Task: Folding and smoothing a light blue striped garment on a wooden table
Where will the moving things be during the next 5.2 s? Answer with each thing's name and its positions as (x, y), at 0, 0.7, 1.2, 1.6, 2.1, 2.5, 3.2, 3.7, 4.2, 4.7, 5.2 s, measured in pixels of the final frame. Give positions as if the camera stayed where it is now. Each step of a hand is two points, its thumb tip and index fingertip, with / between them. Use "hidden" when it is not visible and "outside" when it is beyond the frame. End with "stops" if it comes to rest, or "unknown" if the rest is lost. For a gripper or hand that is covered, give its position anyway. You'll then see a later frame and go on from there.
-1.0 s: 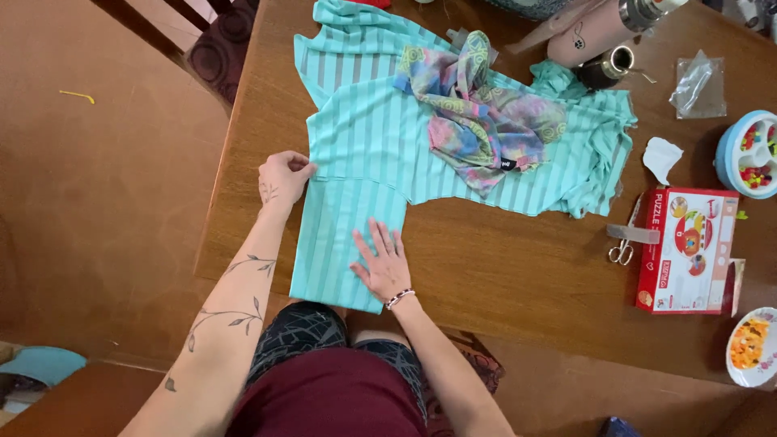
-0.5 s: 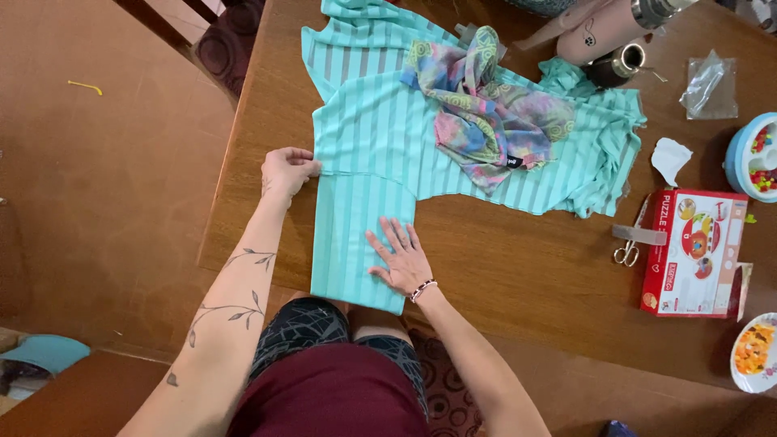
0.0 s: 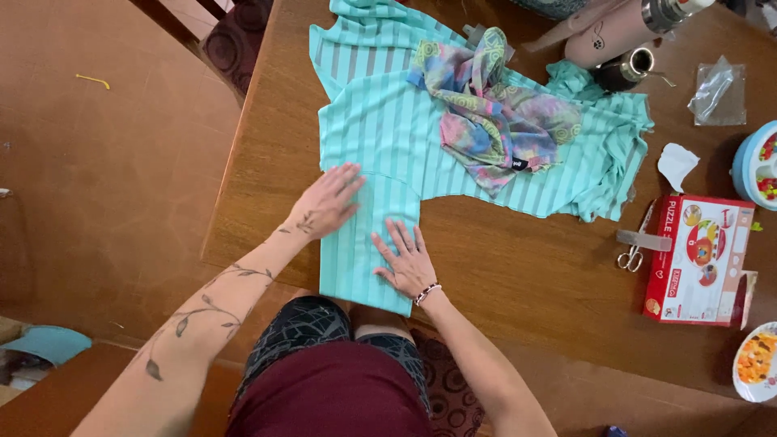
left hand: (359, 203)/(367, 178) (358, 225)/(356, 185) (369, 244)/(365, 201) (406, 240)/(414, 204) (410, 237)/(417, 202) (419, 233)/(422, 199) (371, 221)/(366, 185) (360, 200)/(345, 159) (370, 210)/(360, 173) (339, 233)/(339, 211) (313, 193)/(312, 188)
right hand: (370, 272)/(370, 234) (370, 275)/(370, 239) (382, 279)/(382, 246) (420, 210)/(426, 197) (425, 188)/(433, 190) (421, 196)/(429, 196) (393, 253)/(401, 227) (395, 257)/(402, 230) (404, 243)/(414, 220) (436, 221)/(443, 208) (418, 227)/(422, 225)

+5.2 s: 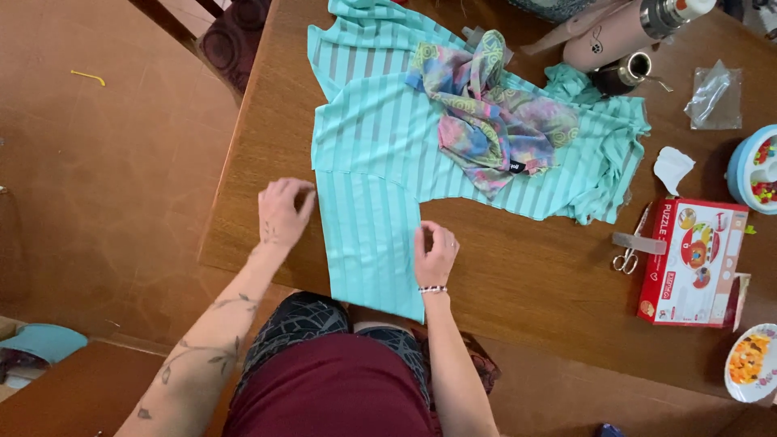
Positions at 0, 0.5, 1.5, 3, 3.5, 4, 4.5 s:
left hand: (313, 194)/(312, 189) (320, 130)/(318, 122) (338, 104)/(332, 109) (341, 220)/(342, 190) (343, 223)/(343, 189) (342, 222)/(341, 189) (365, 192)/(364, 159)
right hand: (418, 229)/(421, 227) (423, 195)/(431, 189) (418, 193)/(421, 194) (391, 241)/(396, 221) (385, 249)/(393, 222) (390, 263)/(394, 233) (399, 216)/(412, 188)

